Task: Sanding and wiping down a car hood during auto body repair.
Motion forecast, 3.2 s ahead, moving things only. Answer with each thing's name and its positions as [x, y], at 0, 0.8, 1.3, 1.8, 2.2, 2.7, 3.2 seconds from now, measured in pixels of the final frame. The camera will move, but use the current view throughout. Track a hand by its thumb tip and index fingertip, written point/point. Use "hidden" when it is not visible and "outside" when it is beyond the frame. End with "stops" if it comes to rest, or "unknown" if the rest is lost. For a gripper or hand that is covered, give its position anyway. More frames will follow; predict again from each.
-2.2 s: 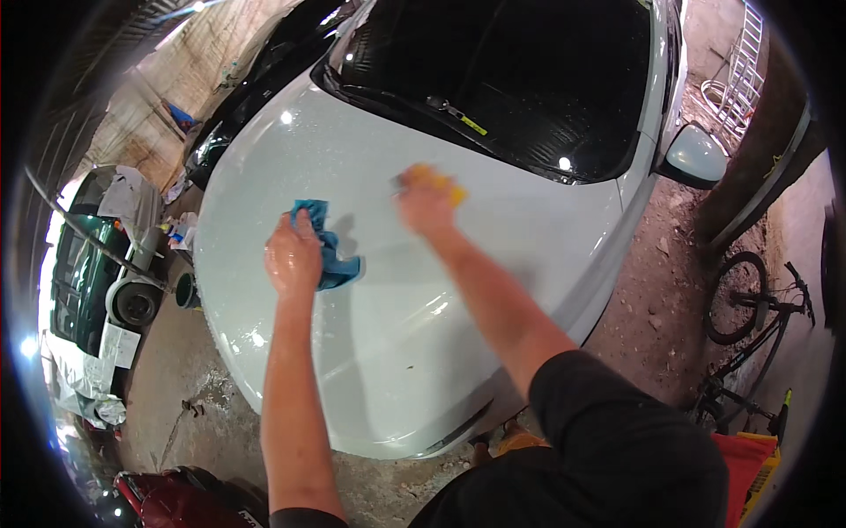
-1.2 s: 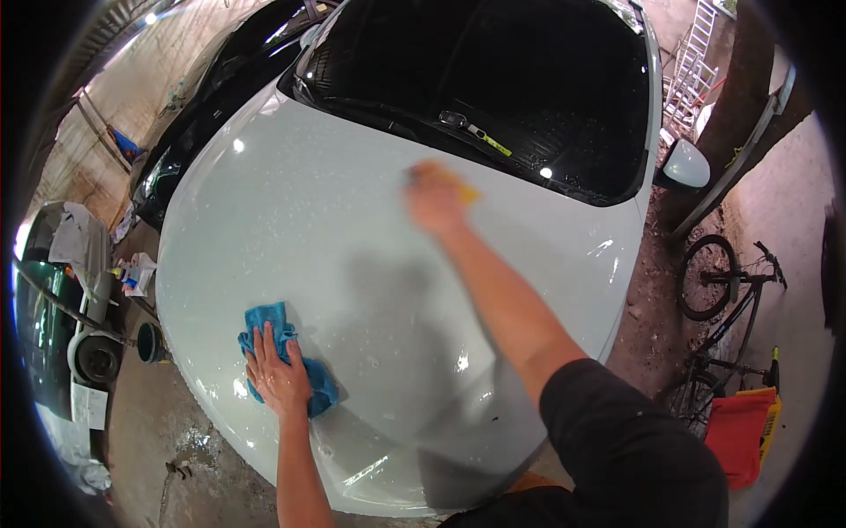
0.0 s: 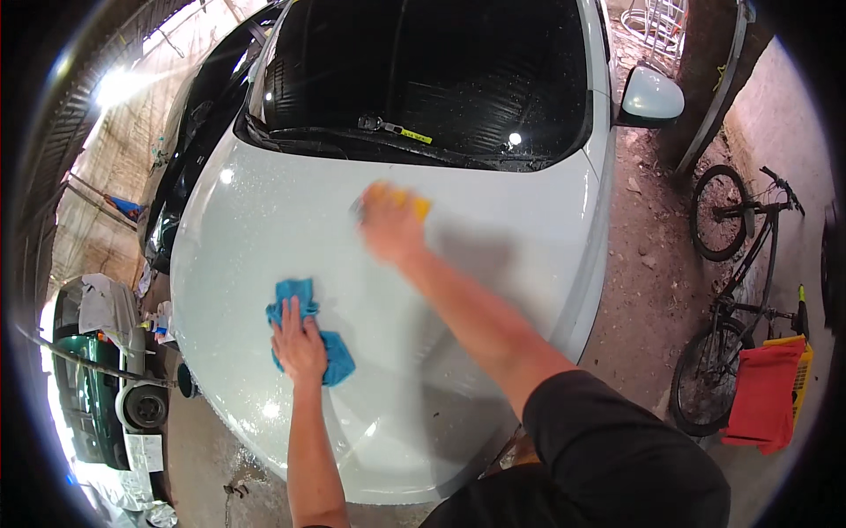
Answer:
yellow sanding pad with gray sandpaper: [395, 206] [476, 200] [486, 215] [566, 174] [562, 191] [583, 161] [557, 213]
blue microfiber cloth: [307, 331] [278, 363] [274, 363] [276, 364] [270, 368] [275, 364] [276, 359]
left hand: [302, 316]/[288, 296] [273, 351]/[257, 338] [271, 351]/[255, 336] [269, 354]/[255, 338] [265, 359]/[251, 341] [271, 354]/[256, 336] [273, 350]/[258, 332]
right hand: [353, 238]/[354, 209] [426, 230]/[432, 202] [439, 241]/[444, 218] [522, 175]/[536, 152] [537, 177]/[557, 157] [551, 152]/[566, 134] [522, 211]/[546, 184]

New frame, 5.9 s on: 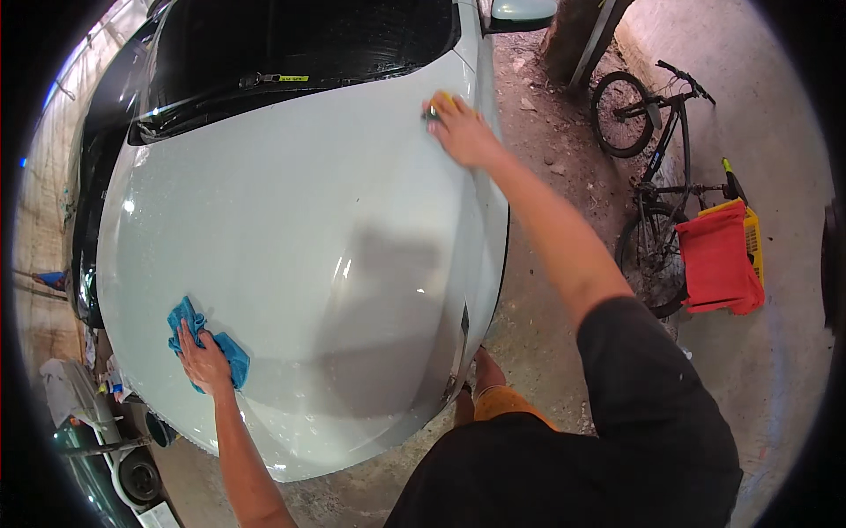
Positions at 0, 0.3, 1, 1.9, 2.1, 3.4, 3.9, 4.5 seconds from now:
yellow sanding pad with gray sandpaper: [447, 111] [383, 383] [439, 67] [380, 362] [406, 316] [406, 348] [439, 100] [448, 126]
blue microfiber cloth: hidden [199, 350] [197, 359] [208, 335] [235, 326] [229, 330] [230, 336] [233, 325]
right hand: [433, 125]/[430, 105] [388, 334]/[367, 324] [410, 76]/[419, 57] [363, 380]/[358, 345] [384, 327]/[388, 290] [371, 384]/[395, 331] [412, 108]/[437, 80] [410, 119]/[456, 106]

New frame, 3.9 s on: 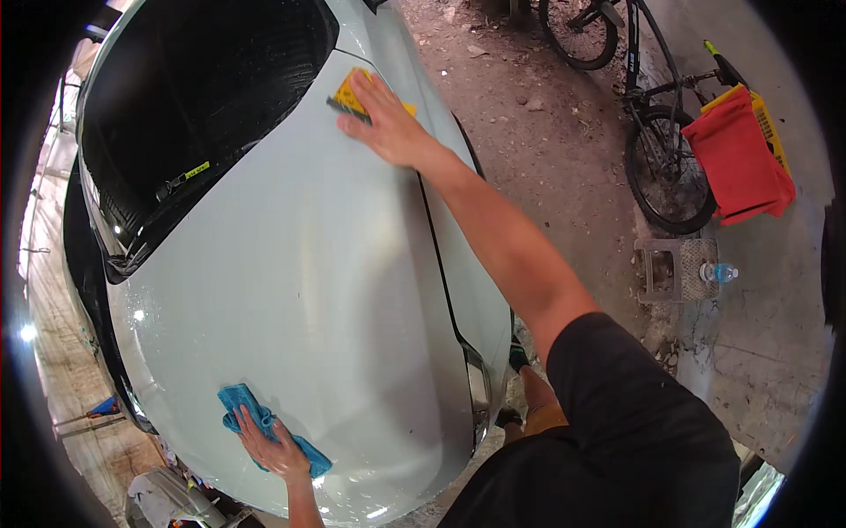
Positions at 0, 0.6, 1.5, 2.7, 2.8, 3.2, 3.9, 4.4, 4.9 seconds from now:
yellow sanding pad with gray sandpaper: [365, 99] [392, 122] [416, 443] [386, 481] [391, 489] [434, 487] [410, 496] [372, 494] [375, 487]
blue microfiber cloth: [268, 430] [265, 417] [329, 487] [270, 450] stops
left hand: [273, 420]/[243, 407] [269, 404]/[238, 391] [333, 489]/[307, 481] outside outside [438, 523]/[416, 499] [380, 469]/[385, 492] [336, 470]/[350, 497] [347, 480]/[355, 503]
right hand: [336, 126]/[354, 76] [342, 137]/[393, 93] [411, 465]/[388, 454] [403, 496]/[381, 487] [407, 508]/[386, 498] [405, 503]/[420, 494] [242, 331]/[217, 327] [238, 323]/[217, 317] unknown

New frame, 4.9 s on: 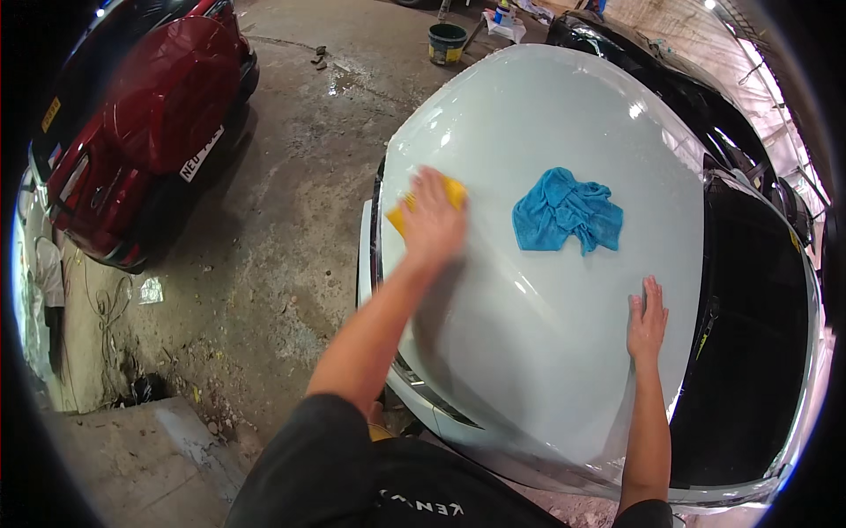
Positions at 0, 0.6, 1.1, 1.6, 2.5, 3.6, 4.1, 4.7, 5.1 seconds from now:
yellow sanding pad with gray sandpaper: [427, 207] [384, 161] [425, 225] [498, 303] [552, 390] [426, 331] [472, 384] [440, 354] [401, 206]
left hand: [460, 200]/[429, 171] [410, 154]/[382, 149] [451, 199]/[422, 178] [513, 292]/[504, 251] [555, 373]/[565, 344] [484, 334]/[451, 309] [512, 368]/[465, 348] [482, 336]/[432, 317] [432, 188]/[392, 182]

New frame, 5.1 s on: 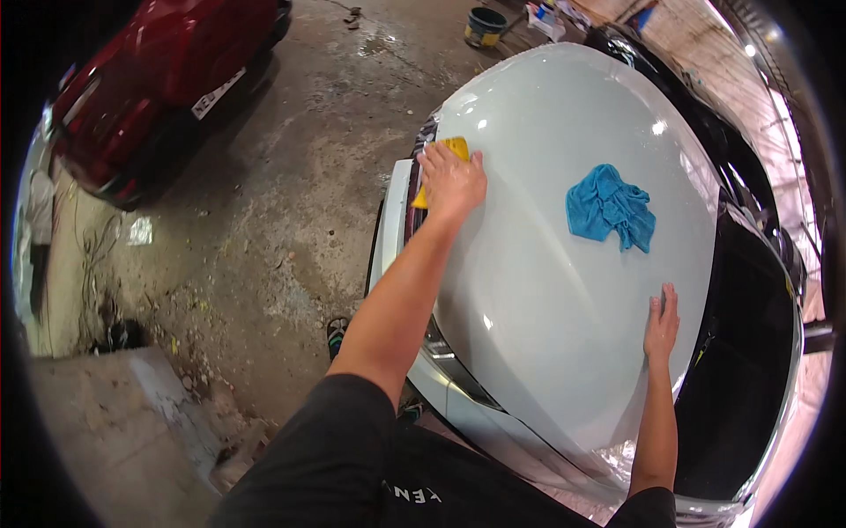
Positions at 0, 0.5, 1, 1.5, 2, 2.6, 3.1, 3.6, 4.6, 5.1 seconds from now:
yellow sanding pad with gray sandpaper: [440, 168] [463, 201] [482, 284] [465, 170] [502, 127] [552, 99] [590, 70] [502, 132] [487, 120] [571, 57]
blue microfiber cloth: [609, 209] [609, 209] [609, 209] [642, 249] [612, 226] [607, 217] [612, 254] [618, 246] [621, 256] [615, 265]
left hand: [477, 155]/[434, 142] [492, 184]/[458, 154] [502, 302]/[520, 262] [492, 197]/[504, 166] [516, 146]/[538, 136] [560, 118]/[578, 118] [604, 83]/[613, 82] [501, 151]/[531, 150] [490, 142]/[518, 135] [584, 64]/[584, 57]
right hand: [656, 300]/[665, 287] [659, 313]/[671, 298] [622, 245]/[650, 236] [622, 239]/[640, 241] [592, 220]/[626, 224] [586, 215]/[617, 222] [600, 242]/[627, 253] [608, 236]/[634, 246] [618, 244]/[641, 257] [611, 249]/[634, 265]

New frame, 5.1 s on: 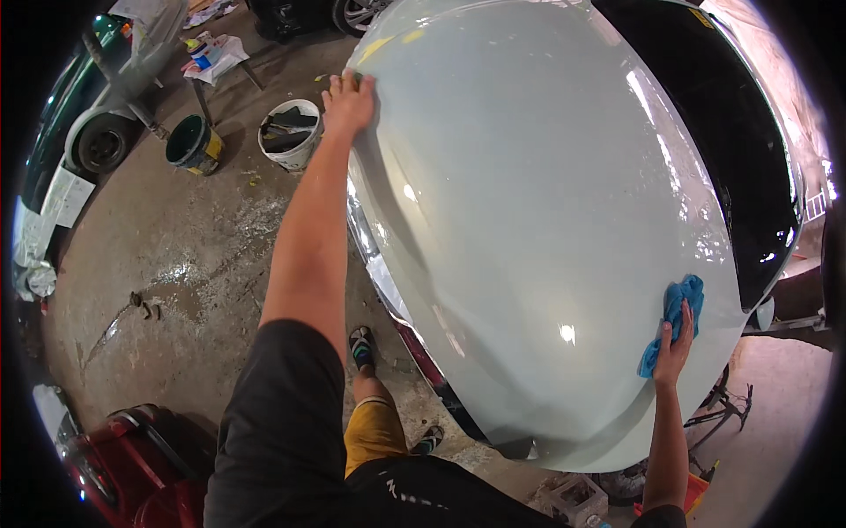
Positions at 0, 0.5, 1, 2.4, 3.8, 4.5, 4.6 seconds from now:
yellow sanding pad with gray sandpaper: [348, 90] [490, 399] [349, 99] [457, 302] [556, 414] [552, 390] [610, 380]
blue microfiber cloth: [674, 321] [677, 308] [673, 317] [679, 306] [664, 332] [655, 420] [656, 415]
left hand: [376, 81]/[355, 66] [521, 391]/[495, 352] [392, 85]/[358, 74] [492, 326]/[491, 288] [546, 435]/[579, 423] [545, 418]/[577, 407] [605, 400]/[630, 393]
right hand: [668, 321]/[684, 301] [672, 305]/[687, 285] [672, 322]/[687, 302] [677, 298]/[692, 279] [655, 328]/[672, 325] [656, 413]/[664, 418] [657, 407]/[665, 411]

